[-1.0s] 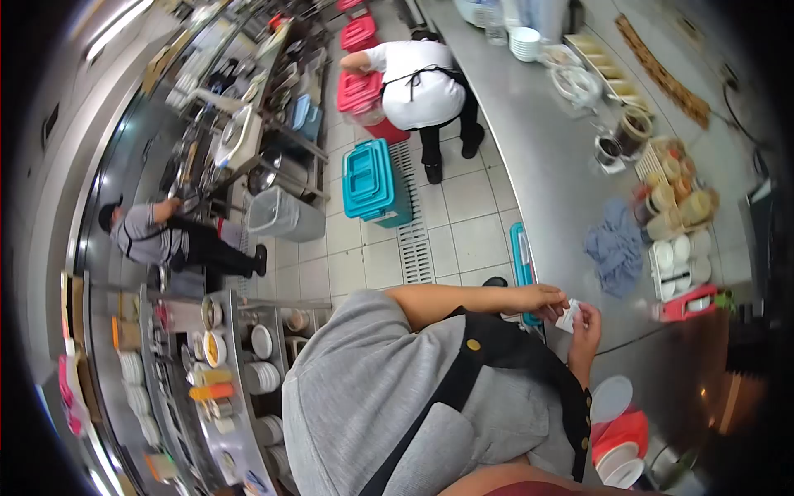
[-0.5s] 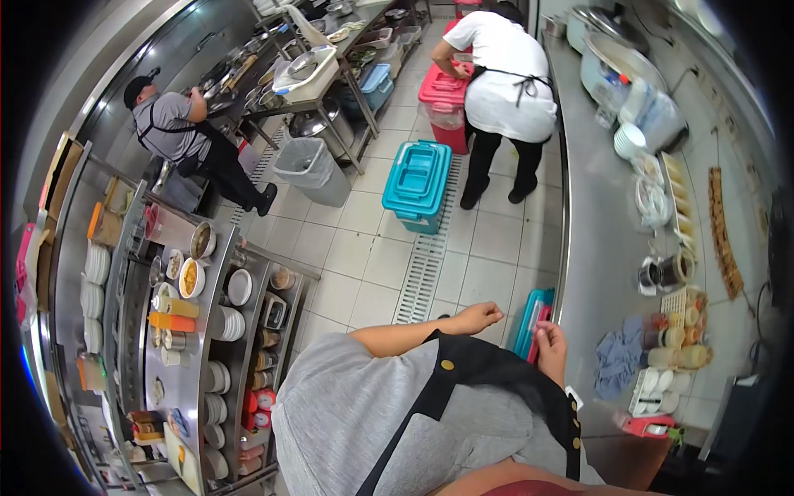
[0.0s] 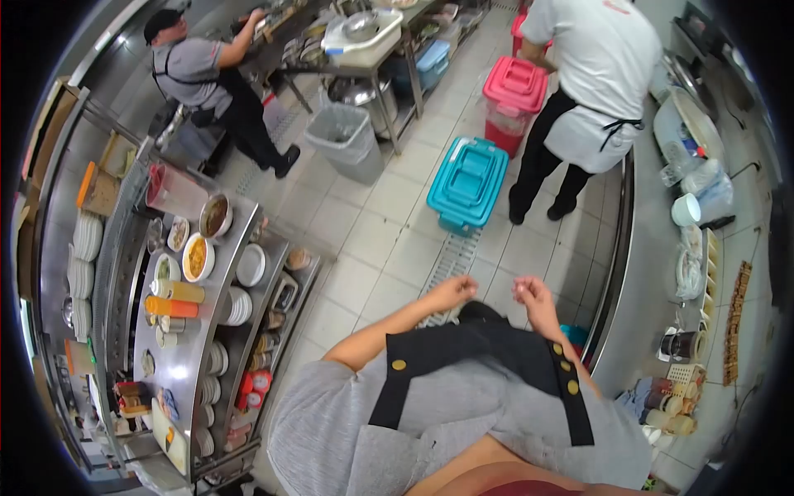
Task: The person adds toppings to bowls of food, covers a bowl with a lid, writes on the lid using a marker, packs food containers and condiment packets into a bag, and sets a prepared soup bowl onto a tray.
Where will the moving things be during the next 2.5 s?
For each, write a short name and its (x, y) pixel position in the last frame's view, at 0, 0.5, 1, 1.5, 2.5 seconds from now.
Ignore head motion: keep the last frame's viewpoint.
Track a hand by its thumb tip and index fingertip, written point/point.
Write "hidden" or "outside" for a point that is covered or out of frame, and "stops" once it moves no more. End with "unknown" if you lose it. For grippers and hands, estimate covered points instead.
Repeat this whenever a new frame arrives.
left hand: (474, 292)/(475, 287) (342, 167)/(341, 165) (310, 130)/(309, 130) (312, 26)/(312, 27) (330, 9)/(330, 12)
right hand: (519, 288)/(517, 283) (389, 144)/(388, 143) (332, 74)/(332, 74) (379, 45)/(380, 46) (456, 65)/(458, 66)

